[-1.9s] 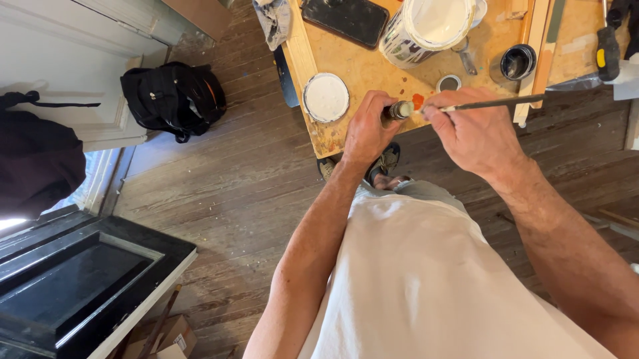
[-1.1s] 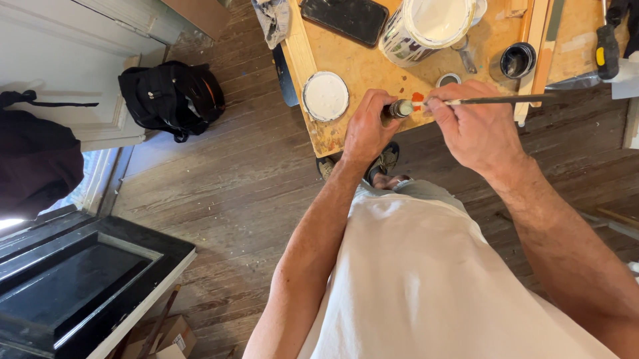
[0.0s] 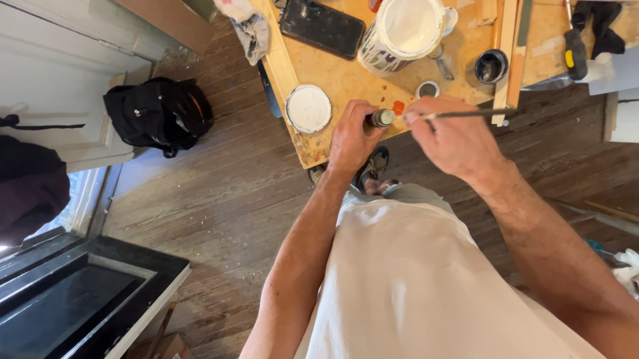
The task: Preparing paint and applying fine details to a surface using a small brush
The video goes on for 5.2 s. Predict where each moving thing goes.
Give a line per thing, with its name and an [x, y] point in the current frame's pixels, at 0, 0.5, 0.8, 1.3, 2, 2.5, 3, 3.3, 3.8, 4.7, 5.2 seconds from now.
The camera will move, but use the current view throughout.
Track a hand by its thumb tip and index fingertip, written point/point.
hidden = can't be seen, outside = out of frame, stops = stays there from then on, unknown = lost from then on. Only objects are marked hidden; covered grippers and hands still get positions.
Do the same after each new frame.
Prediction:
long paint-stained wooden stirring stick: [452, 115] [451, 114] [460, 109] [452, 116] [454, 109] [458, 104] [450, 111] [452, 111] [439, 132] [446, 117] [448, 107]

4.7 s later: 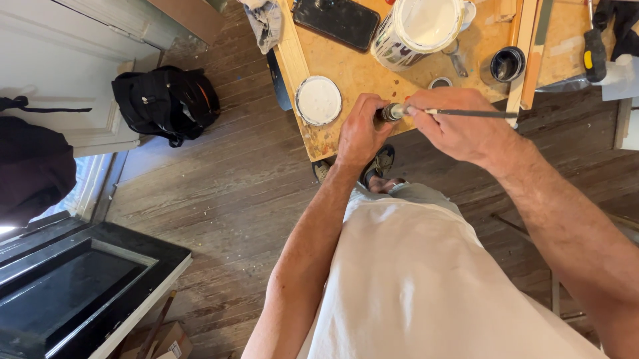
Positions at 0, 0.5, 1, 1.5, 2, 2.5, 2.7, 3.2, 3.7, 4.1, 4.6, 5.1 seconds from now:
long paint-stained wooden stirring stick: [459, 113] [463, 103] [468, 102] [490, 95] [471, 103] [473, 107] [472, 109] [480, 99] [468, 108] [463, 110] [462, 112] [467, 109]
right hand: [411, 110]/[422, 120] [418, 99]/[420, 114] [420, 100]/[423, 114] [440, 98]/[436, 111] [444, 100]/[444, 110] [431, 107]/[434, 112] [426, 107]/[429, 111] [427, 103]/[430, 111] [430, 104]/[431, 113] [421, 108]/[426, 109] [419, 107]/[421, 107] [420, 107]/[421, 109]

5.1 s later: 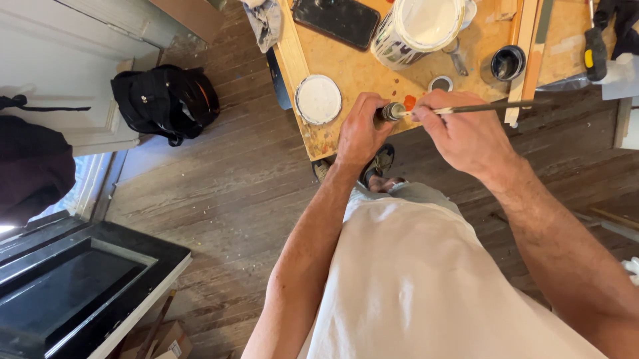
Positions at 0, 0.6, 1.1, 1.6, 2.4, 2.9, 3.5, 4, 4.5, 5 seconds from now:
long paint-stained wooden stirring stick: [467, 109] [478, 88] [474, 118] [461, 108] [450, 108] [461, 109] [463, 106] [452, 105] [461, 114] [460, 111]

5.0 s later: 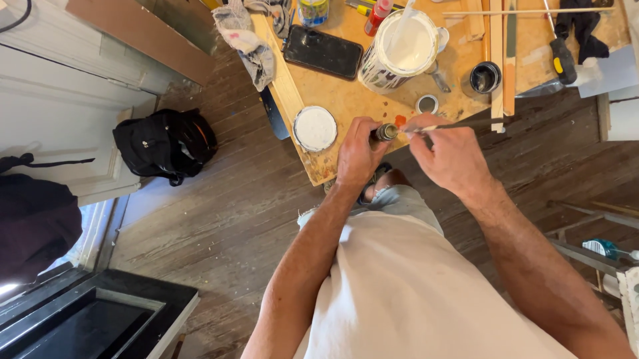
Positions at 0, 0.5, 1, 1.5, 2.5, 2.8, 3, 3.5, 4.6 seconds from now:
long paint-stained wooden stirring stick: [447, 126] [450, 128] [449, 120] [443, 133] [436, 130] [436, 133] [438, 129] [432, 124] [444, 129]

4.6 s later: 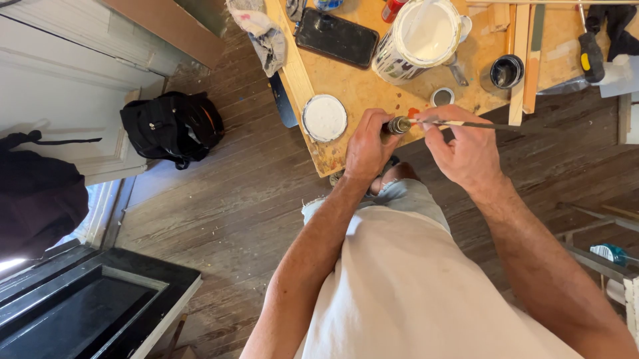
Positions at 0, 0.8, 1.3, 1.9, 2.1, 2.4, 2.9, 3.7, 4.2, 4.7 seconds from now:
small dark paint bottle: [396, 126] [397, 125] [396, 125] [396, 124] [395, 123] [396, 124] [396, 124] [515, 116] outside outside
long paint-stained wooden stirring stick: [461, 124] [446, 118] [479, 99] [513, 117] [459, 125] [449, 121] [466, 115] outside outside outside
left hand: [402, 132]/[392, 116] [401, 134]/[392, 118] [401, 134]/[392, 117] [402, 132]/[391, 116] [400, 133]/[391, 115] [401, 134]/[392, 116] [402, 133]/[393, 117] [521, 124]/[514, 108] outside outside
right hand: [424, 125]/[417, 119] [419, 125]/[415, 124] [427, 122]/[423, 118] [449, 119]/[442, 115] [423, 123]/[417, 121] [420, 128]/[416, 124] [423, 126]/[418, 123] [592, 116]/[589, 112] outside outside

